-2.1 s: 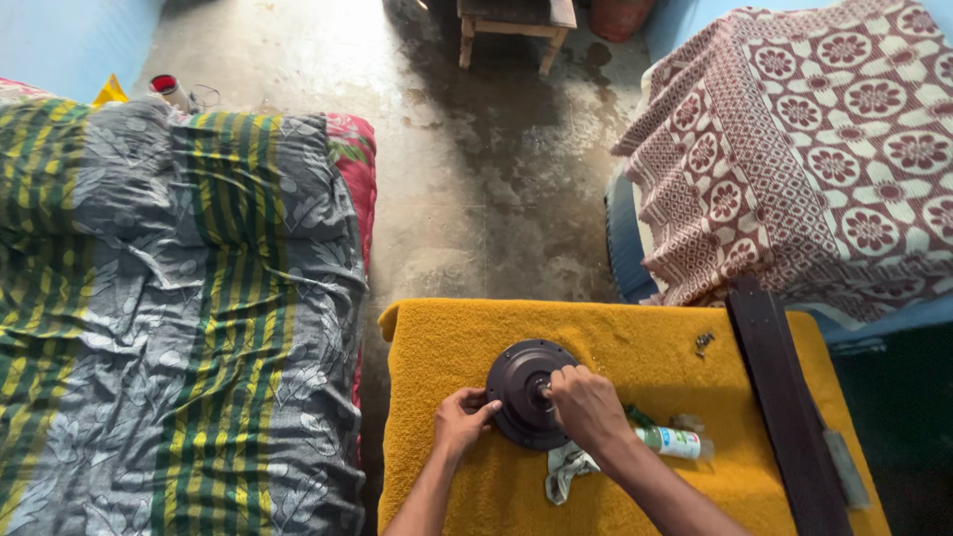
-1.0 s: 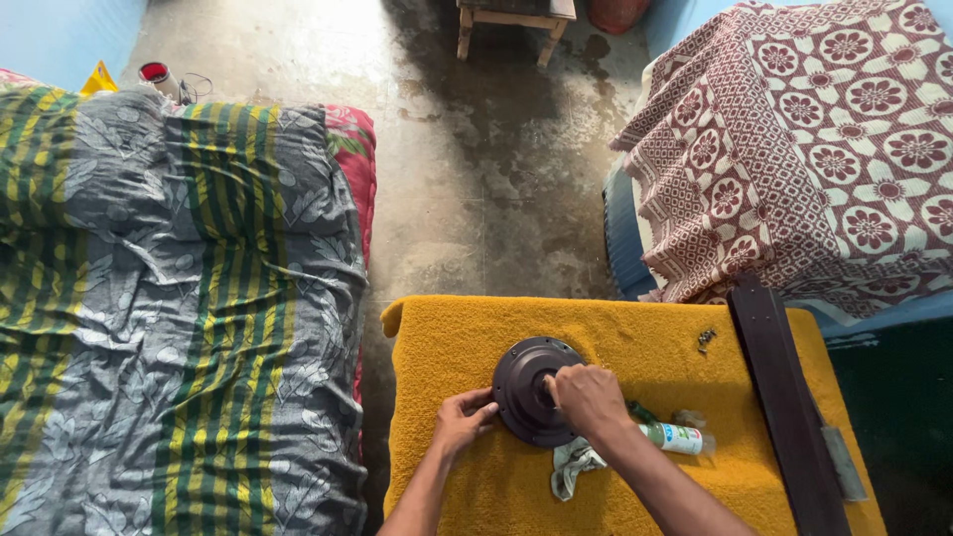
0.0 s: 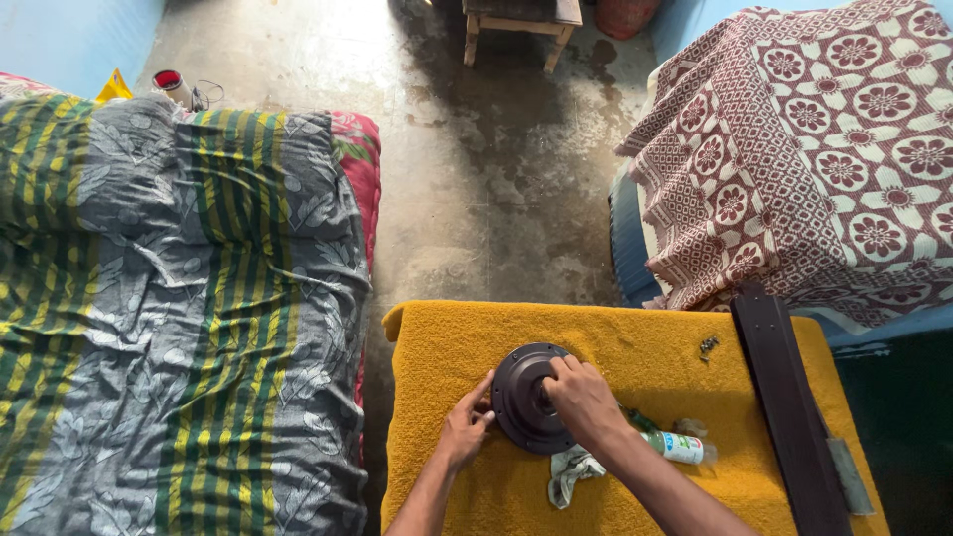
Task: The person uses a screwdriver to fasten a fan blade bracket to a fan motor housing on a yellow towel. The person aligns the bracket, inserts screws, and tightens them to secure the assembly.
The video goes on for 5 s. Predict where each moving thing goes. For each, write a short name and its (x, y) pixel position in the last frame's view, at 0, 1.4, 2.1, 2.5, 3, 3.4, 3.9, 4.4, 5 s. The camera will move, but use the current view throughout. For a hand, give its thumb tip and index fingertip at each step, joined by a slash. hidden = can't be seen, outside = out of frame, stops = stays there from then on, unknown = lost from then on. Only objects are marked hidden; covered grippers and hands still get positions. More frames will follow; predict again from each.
round dark fan motor housing: (539, 396) (541, 383) (528, 384) (526, 385) (524, 389) (530, 390) (515, 383) stops
long dark fan blade: (792, 420) (792, 420) (767, 392) (762, 390) (767, 399) (758, 401) (719, 418) (709, 423) (699, 423)
left hand: (492, 415)/(491, 372) (546, 379)/(540, 375) (532, 378)/(527, 376) (563, 395)/(470, 366) (538, 440)/(498, 342) (550, 441)/(528, 345) (549, 406)/(500, 342) (542, 411)/(500, 339) (540, 415)/(508, 331)
right hand: (565, 392)/(557, 388) (697, 413)/(713, 381) (727, 389)/(775, 355) (721, 387)/(769, 356) (723, 394)/(760, 356) (711, 426)/(708, 359) (688, 455)/(663, 386) (704, 432)/(673, 416) (670, 394)/(654, 385)

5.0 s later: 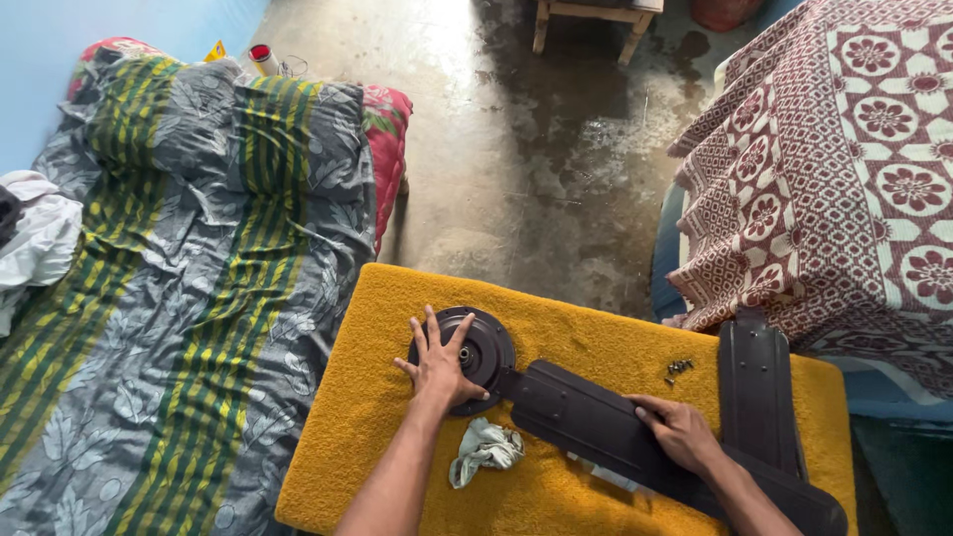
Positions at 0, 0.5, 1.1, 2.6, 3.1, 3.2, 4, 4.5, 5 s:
long dark fan blade: (663, 450) (657, 451) (652, 453) (634, 445) stops
small metal screw: hidden hidden (671, 378) (503, 365) (505, 368) hidden hidden hidden (501, 368)
left hand: (484, 400)/(470, 313) (502, 386)/(472, 313) (500, 385)/(470, 312) (492, 389)/(469, 315) stops
right hand: (640, 413)/(629, 400) (636, 414)/(629, 404) (669, 378)/(675, 371) (507, 370)/(505, 364) (501, 375)/(511, 368) (501, 376)/(513, 365) (500, 367)/(517, 376) (500, 366)/(517, 375) (499, 368)/(521, 387)

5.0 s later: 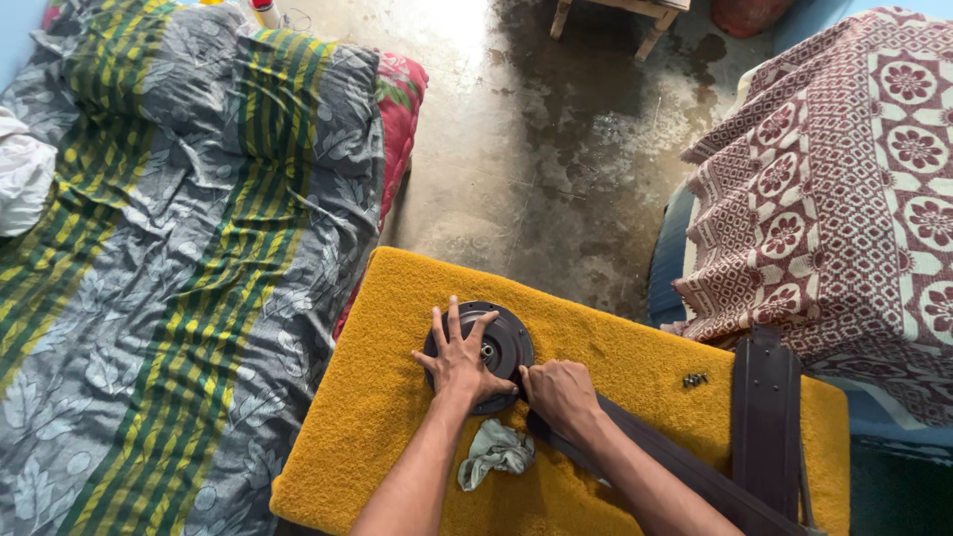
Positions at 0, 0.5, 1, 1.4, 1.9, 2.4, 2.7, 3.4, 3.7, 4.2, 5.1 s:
right hand: (521, 373)/(542, 393) (601, 358)/(611, 363) (687, 378)/(700, 373) (673, 382)/(688, 371) (616, 451)/(618, 448) (534, 375)/(537, 377) (533, 377)/(537, 376) (631, 387)/(638, 387) (653, 507)/(654, 514) (650, 508)/(646, 483) (641, 474)/(641, 477)

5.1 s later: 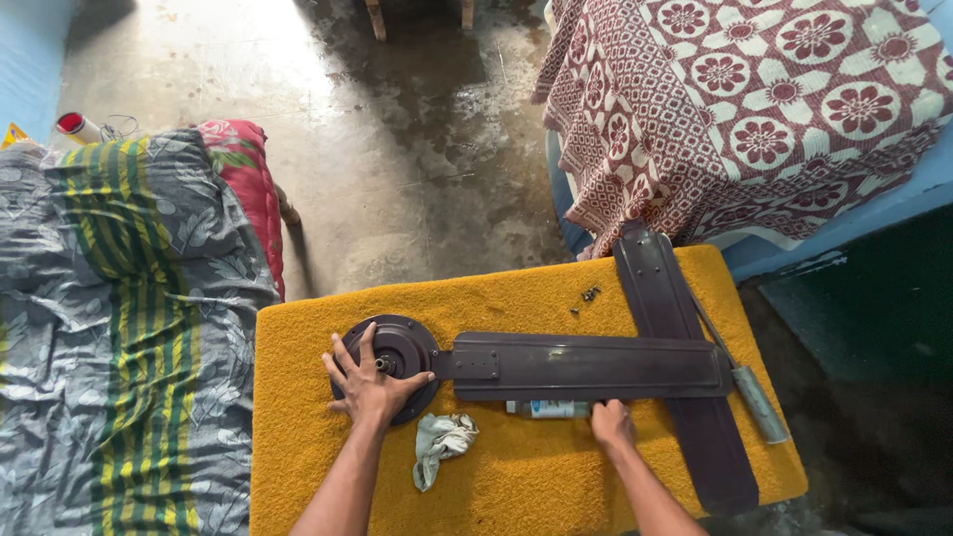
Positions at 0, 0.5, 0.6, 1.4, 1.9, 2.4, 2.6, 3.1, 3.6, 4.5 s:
green-handled screwdriver: hidden hidden hidden (511, 420) (546, 419) (587, 418) (582, 408) (438, 352) (434, 351) (423, 358)
small clear plastic bottle with white cap: (549, 408) (525, 417) (526, 414) (514, 446) stops
left hand: (430, 381)/(373, 325) (427, 383)/(370, 325) (427, 381)/(369, 324) (429, 382)/(374, 322) (431, 383)/(376, 324) (437, 383)/(381, 326) (437, 381)/(382, 324) (428, 369)/(361, 342) (435, 380)/(357, 351) (434, 384)/(365, 344)
right hand: (596, 398)/(599, 400) (539, 399)/(549, 405) (540, 397)/(551, 401) (529, 420)/(529, 417) (513, 417)/(538, 422) (592, 424)/(603, 417) (600, 406)/(611, 401) (448, 357)/(449, 343) (448, 357)/(444, 342) (435, 369)/(441, 343)

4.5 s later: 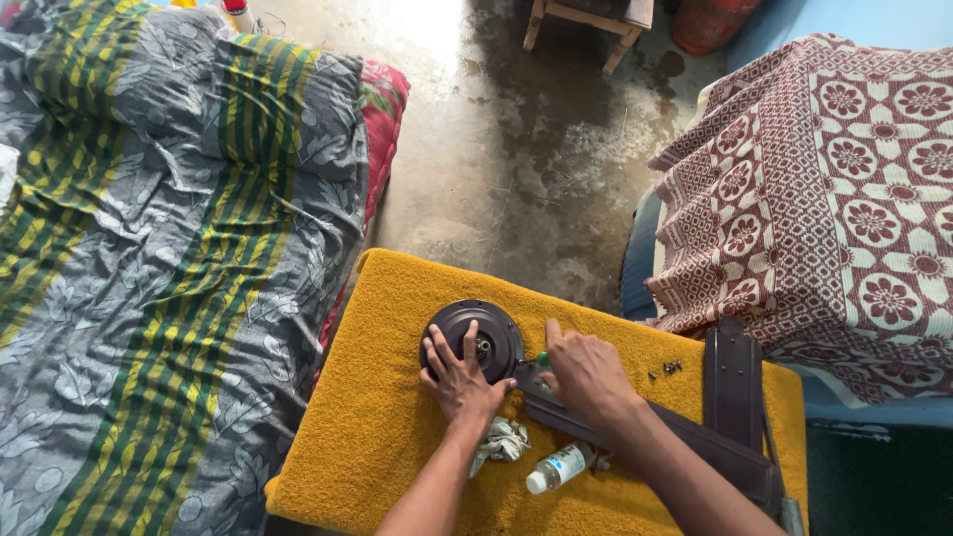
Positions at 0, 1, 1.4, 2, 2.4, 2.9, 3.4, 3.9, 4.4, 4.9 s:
right hand: (546, 373)/(561, 353) (560, 368)/(564, 357) (571, 362)/(564, 346) (568, 387)/(564, 353) (568, 368)/(562, 347) (562, 368)/(561, 348) (550, 371)/(566, 368) (562, 366)/(557, 364) (563, 373)/(571, 377) (573, 370)/(573, 369)

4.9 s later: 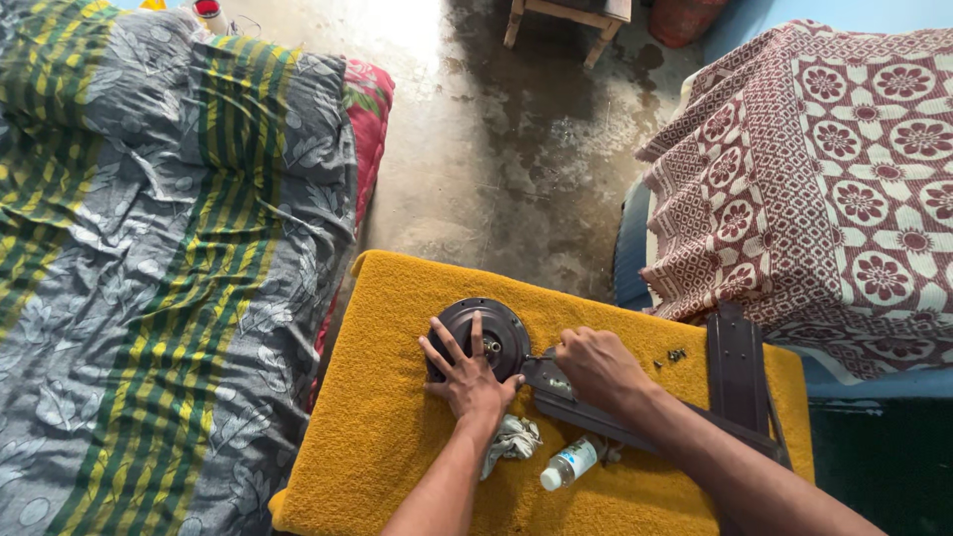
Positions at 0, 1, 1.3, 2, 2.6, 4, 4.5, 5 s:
green-handled screwdriver: (549, 356) (560, 366) (601, 370) stops
small metal screw: hidden hidden hidden (650, 357) (525, 382) hidden hidden hidden
left hand: (523, 379)/(477, 311) (520, 383)/(480, 310) (517, 386)/(477, 313) (521, 391)/(484, 307) (512, 394)/(484, 307) stops
right hand: (580, 361)/(579, 360) (564, 372)/(577, 368) (603, 379)/(609, 369) (649, 357)/(654, 354) (532, 385)/(524, 374) (515, 384)/(530, 386) (519, 382)/(534, 391) (512, 385)/(527, 385)

